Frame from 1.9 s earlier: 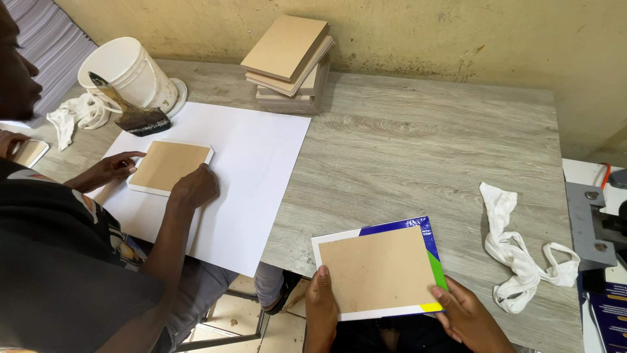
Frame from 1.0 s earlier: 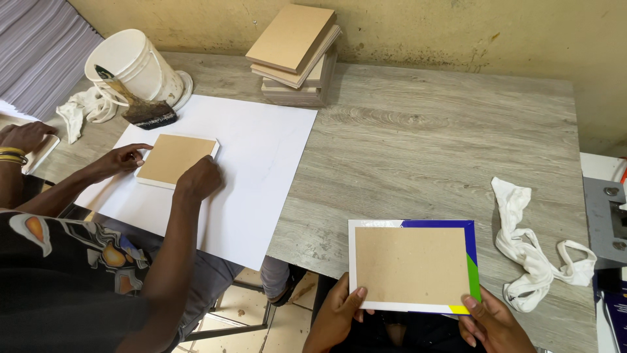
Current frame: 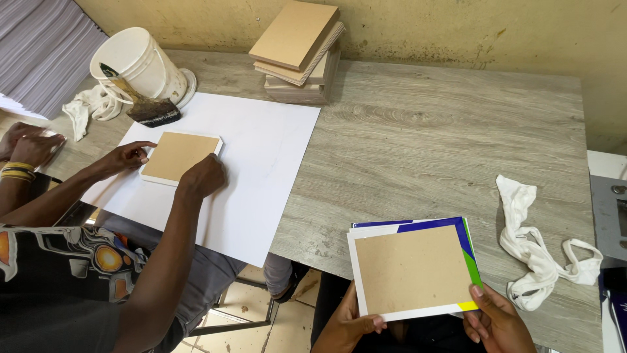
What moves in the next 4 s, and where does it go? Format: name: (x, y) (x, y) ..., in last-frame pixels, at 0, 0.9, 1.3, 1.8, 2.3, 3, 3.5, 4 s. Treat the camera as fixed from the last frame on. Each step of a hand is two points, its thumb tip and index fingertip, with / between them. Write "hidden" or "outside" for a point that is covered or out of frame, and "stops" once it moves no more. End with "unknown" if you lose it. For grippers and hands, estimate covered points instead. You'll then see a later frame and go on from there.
stack of boards with white, blue and green borders: (413, 270) (427, 258) stops
left hand: (383, 318)/(375, 272) (384, 256)/(374, 227) (386, 253)/(376, 244) (348, 246)/(372, 241) (346, 254)/(367, 243) (357, 245)/(368, 241) (365, 250)/(364, 239) (353, 251)/(366, 241)
right hand: (472, 290)/(462, 294) (455, 279)/(468, 245) (481, 270)/(469, 254) (482, 260)/(469, 253) (480, 259)/(469, 253) (505, 265)/(474, 237) (482, 264)/(474, 245) (496, 267)/(472, 249)

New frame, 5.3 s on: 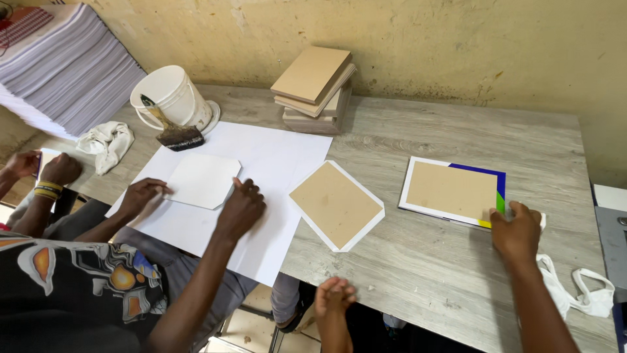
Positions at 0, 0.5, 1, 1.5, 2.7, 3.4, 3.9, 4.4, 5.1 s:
brown board on cover paper with cut corners: (336, 206) (335, 206) (332, 206) (313, 251) (408, 301) (411, 287) (413, 284) (410, 275) (411, 279)
torn white rag: (558, 284) (558, 284) (558, 284) (558, 284) (558, 284) (558, 284) (538, 258) (506, 241) (513, 239)
left hand: (339, 285)/(340, 279) (311, 277)/(301, 272) (309, 288)/(304, 284) (286, 281)/(289, 289) (386, 264)/(385, 259) (427, 277)/(430, 247) (429, 280)/(434, 257) (429, 282)/(427, 264) (428, 281)/(423, 248)
right hand: (490, 212)/(501, 204) (351, 231)/(364, 207) (356, 216)/(366, 205) (331, 300)/(336, 273) (439, 298)/(432, 272) (445, 289)/(446, 265) (502, 293)/(498, 280) (458, 275)/(448, 278) (448, 267)/(440, 270)

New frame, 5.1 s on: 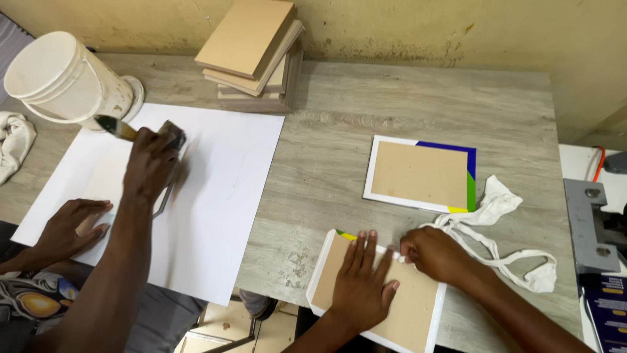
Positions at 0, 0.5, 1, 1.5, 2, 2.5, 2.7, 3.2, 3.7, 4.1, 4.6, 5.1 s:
brown board on cover paper with cut corners: (377, 292) (376, 293) (375, 286) (376, 295) (376, 283) (366, 294) (379, 309) (397, 308) (385, 272) (381, 269) (384, 280) (383, 288)
torn white rag: (486, 233) (483, 237) (458, 233) (459, 236) (526, 245) stops
left hand: (397, 282)/(390, 245) (394, 283)/(370, 246) (364, 266)/(358, 263) (362, 273)/(357, 268) (333, 305)/(322, 310) (344, 310)/(332, 301) (348, 305)/(348, 280) (362, 284)/(364, 271) (347, 235)/(347, 224) (350, 230)/(351, 217) (412, 267)/(415, 240) (403, 276)/(410, 253)
right hand: (417, 258)/(408, 262) (414, 260)/(409, 268) (362, 236)/(359, 241) (411, 260)/(408, 264) (485, 257)/(486, 244) (415, 290)/(416, 276) (406, 303)/(404, 283) (418, 287)/(417, 266) (424, 263)/(423, 235) (422, 262)/(426, 236) (423, 276)/(430, 253) (474, 273)/(470, 264)

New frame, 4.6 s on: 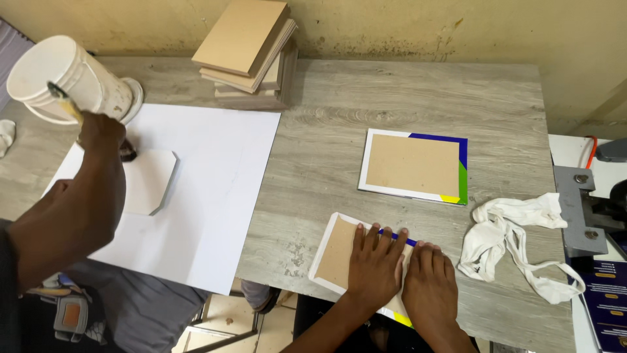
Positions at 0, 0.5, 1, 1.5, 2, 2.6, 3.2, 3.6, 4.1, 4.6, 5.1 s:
brown board on cover paper with cut corners: (376, 271) (375, 279) (376, 276) (376, 277) (376, 279) (375, 278) (375, 278) (376, 281) (377, 280) (373, 287) (382, 281)
torn white rag: (508, 235) (514, 239) (484, 222) (485, 221) (475, 225) (439, 218) (419, 216) (425, 223) (509, 226) (513, 256) (513, 256)
left hand: (402, 258)/(405, 232) (394, 267)/(400, 244) (393, 271)/(395, 249) (395, 271)/(400, 240) (398, 272)/(385, 238) (395, 275)/(372, 245) (386, 267)/(365, 242) (378, 260)/(363, 252) (350, 295)/(353, 309) (377, 315)/(381, 332) (368, 312)/(378, 320)
right hand: (414, 266)/(420, 244) (464, 263)/(460, 255) (435, 256)/(428, 263) (447, 260)/(441, 270) (416, 254)/(418, 261) (371, 232)/(374, 235) (351, 217)/(356, 223) (401, 247)/(405, 257) (478, 241)/(491, 251) (368, 227)/(369, 238) (384, 227)/(404, 247)

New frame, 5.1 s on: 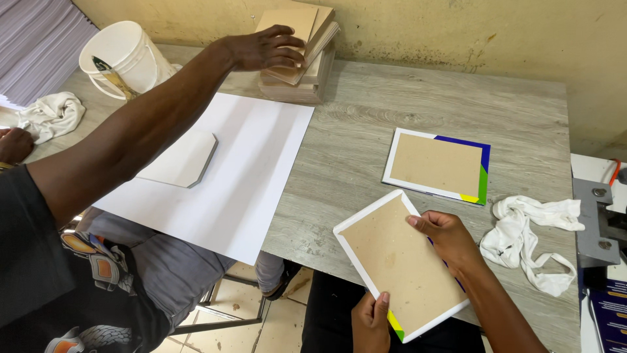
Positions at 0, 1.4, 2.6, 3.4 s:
brown board on cover paper with cut corners: (402, 265) (442, 310) (424, 319) (395, 280)
left hand: (385, 293)/(394, 302) (381, 269)/(384, 273) (382, 264)/(387, 276) (365, 259)/(375, 262)
right hand: (408, 215)/(425, 234) (397, 268)/(391, 271) (381, 269)/(403, 286) (452, 236)/(442, 205)

